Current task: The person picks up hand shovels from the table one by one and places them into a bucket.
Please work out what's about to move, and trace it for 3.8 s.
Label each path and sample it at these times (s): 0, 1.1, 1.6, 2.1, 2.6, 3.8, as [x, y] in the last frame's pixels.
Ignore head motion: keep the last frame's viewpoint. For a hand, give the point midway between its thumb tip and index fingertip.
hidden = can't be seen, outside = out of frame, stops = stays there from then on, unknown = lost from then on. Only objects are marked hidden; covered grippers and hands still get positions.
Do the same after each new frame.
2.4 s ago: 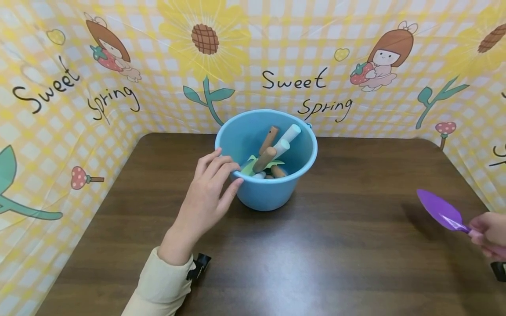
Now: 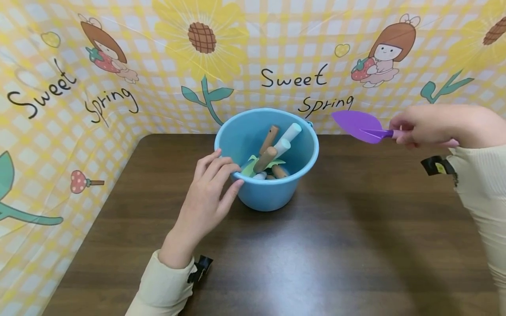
purple hand shovel with pink handle: [378, 133] [305, 116] [287, 124] [268, 129] [263, 138] [252, 157]
right hand: [384, 142] [315, 123] [297, 127] [278, 127] [266, 126] [255, 131]

